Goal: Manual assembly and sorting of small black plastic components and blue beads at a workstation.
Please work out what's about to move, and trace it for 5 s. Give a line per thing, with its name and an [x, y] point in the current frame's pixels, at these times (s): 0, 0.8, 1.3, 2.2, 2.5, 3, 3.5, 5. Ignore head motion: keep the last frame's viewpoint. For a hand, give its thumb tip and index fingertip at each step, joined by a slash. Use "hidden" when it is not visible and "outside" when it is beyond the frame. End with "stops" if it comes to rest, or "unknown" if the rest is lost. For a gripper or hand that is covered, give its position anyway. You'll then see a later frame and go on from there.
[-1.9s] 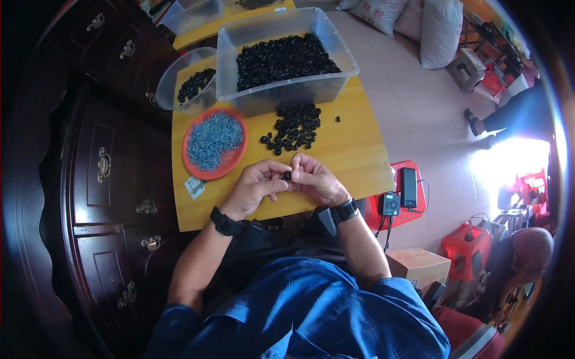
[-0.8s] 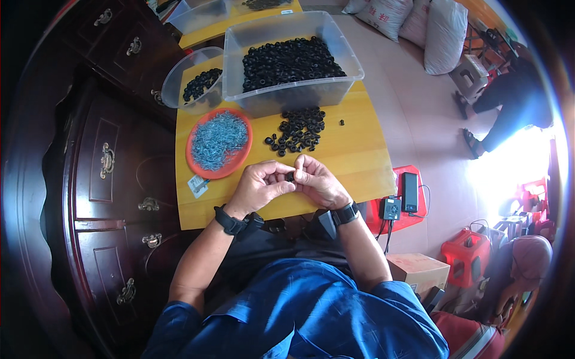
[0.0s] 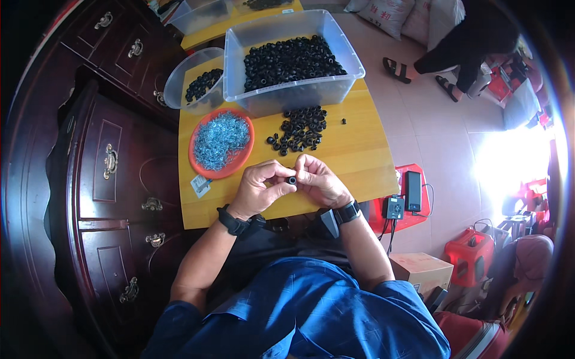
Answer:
left hand: [295, 188]/[293, 178] [245, 159]/[248, 151] [270, 161]/[270, 155] [234, 152]/[236, 152] [236, 151]/[237, 153] [246, 171]/[244, 171] [280, 183]/[282, 182] [298, 172]/[307, 157]
right hand: [300, 172]/[300, 170] [292, 176]/[294, 175] [322, 151]/[320, 152] [295, 167]/[297, 165] [292, 170]/[297, 163] [285, 169]/[292, 164] [302, 167]/[296, 163] [307, 165]/[299, 160]

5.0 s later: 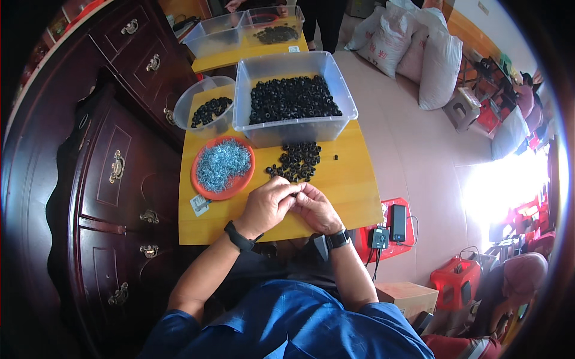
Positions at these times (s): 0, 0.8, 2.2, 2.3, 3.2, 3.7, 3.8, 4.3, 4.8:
small black plastic ring: hidden hidden [301, 188] [302, 188] [313, 195] [313, 193] [313, 184] [327, 182] [326, 182]
left hand: [293, 199]/[301, 186] [295, 196]/[296, 191] [287, 192]/[289, 191] [284, 197]/[286, 196] [282, 202]/[281, 199] [284, 200]/[283, 200] [283, 199]/[282, 197] [295, 184]/[294, 179] [291, 183]/[293, 178]
right hand: [301, 194]/[293, 189] [304, 189]/[298, 189] [308, 185]/[305, 181] [308, 185]/[305, 181] [324, 192]/[310, 185] [325, 191]/[309, 186] [324, 185]/[312, 179] [336, 182]/[329, 177] [333, 182]/[326, 176]

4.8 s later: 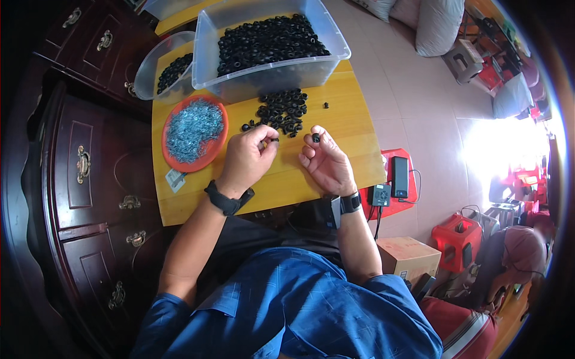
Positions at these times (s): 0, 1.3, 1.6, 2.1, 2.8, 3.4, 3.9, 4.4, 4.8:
small black plastic ring: [316, 137] [276, 153] [276, 155] [272, 163] [270, 162] [266, 164] [266, 165] [266, 170] [260, 168]
left hand: [274, 141]/[276, 135] [268, 159]/[271, 155] [269, 161]/[273, 154] [273, 173]/[274, 154] [270, 172]/[270, 150] [266, 172]/[266, 155] [265, 175]/[268, 160] [268, 182]/[270, 166] [264, 175]/[267, 167]
right hand: [325, 137]/[316, 130] [287, 152]/[280, 150] [286, 152]/[281, 151] [281, 156]/[278, 158] [280, 153]/[276, 157] [277, 156]/[273, 158] [275, 162]/[274, 160] [275, 166]/[276, 166] [270, 165]/[273, 165]

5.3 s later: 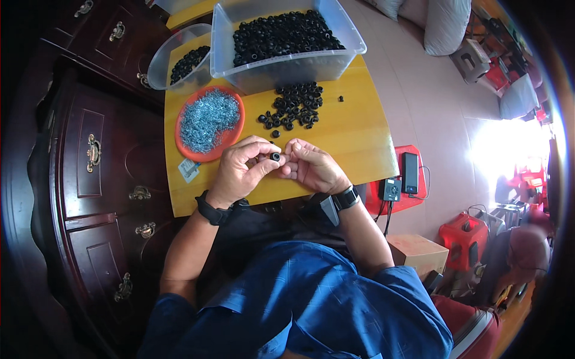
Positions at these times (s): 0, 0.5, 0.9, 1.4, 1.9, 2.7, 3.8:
small black plastic ring: [275, 156] [247, 147] hidden hidden hidden hidden hidden
left hand: [277, 162]/[277, 154] [246, 153]/[248, 143] [174, 89]/[169, 75] [228, 131]/[229, 128] [236, 125]/[232, 129] [227, 122]/[223, 124] [226, 128]/[221, 131]
right hand: [297, 144]/[291, 152] [300, 146]/[294, 153] [299, 143]/[294, 151] [301, 143]/[294, 147] [294, 150]/[286, 156] [266, 221]/[263, 225] [359, 185]/[355, 183]

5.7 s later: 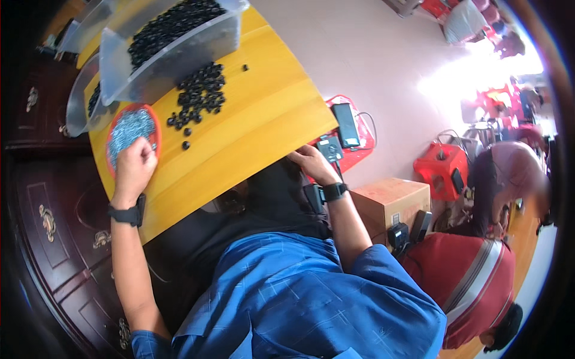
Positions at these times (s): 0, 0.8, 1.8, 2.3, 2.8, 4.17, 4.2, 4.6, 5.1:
tiny bluish metal spring clip: hidden hidden hidden hidden [182, 154] [194, 147] [195, 148] [188, 154] [178, 161]
left hand: [149, 150]/[146, 154] [158, 144]/[159, 140] [149, 147]/[145, 147] [140, 148]/[139, 148] [177, 156]/[176, 154] [191, 154]/[191, 155] [192, 154]/[191, 155] [186, 153]/[188, 160] [173, 164]/[172, 162]
right hand: [288, 151]/[285, 150] [220, 116]/[224, 113] [187, 153]/[187, 143] [190, 146]/[185, 154] [186, 143]/[184, 159] [199, 148]/[199, 154] [198, 147]/[199, 152] [195, 152]/[196, 157] [179, 155]/[185, 168]

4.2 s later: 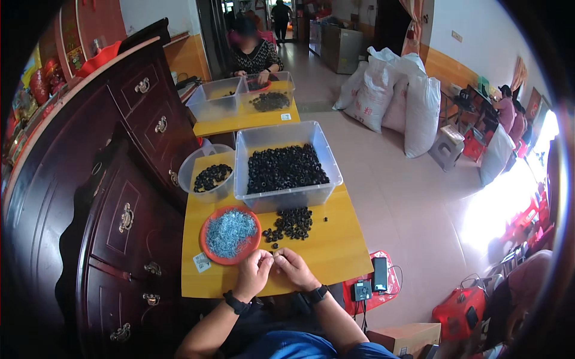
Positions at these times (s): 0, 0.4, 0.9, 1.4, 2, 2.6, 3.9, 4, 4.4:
tiny bluish metal spring clip: [274, 256] [269, 257] [262, 258] [260, 258] [265, 259] [270, 261] [275, 257] [274, 257] hidden
left hand: [271, 259]/[270, 259] [267, 256]/[265, 261] [258, 258]/[257, 257] [259, 258]/[257, 256] [265, 260]/[263, 263] [268, 264]/[269, 262] [273, 259]/[271, 258] [273, 259]/[271, 258] [266, 260]/[266, 267]
right hand: [276, 256]/[274, 260] [274, 258]/[272, 262] [265, 255]/[262, 265] [263, 255]/[260, 264] [271, 258]/[269, 261] [275, 257]/[273, 261] [279, 255]/[274, 265] [280, 254]/[276, 263] [276, 257]/[275, 260]

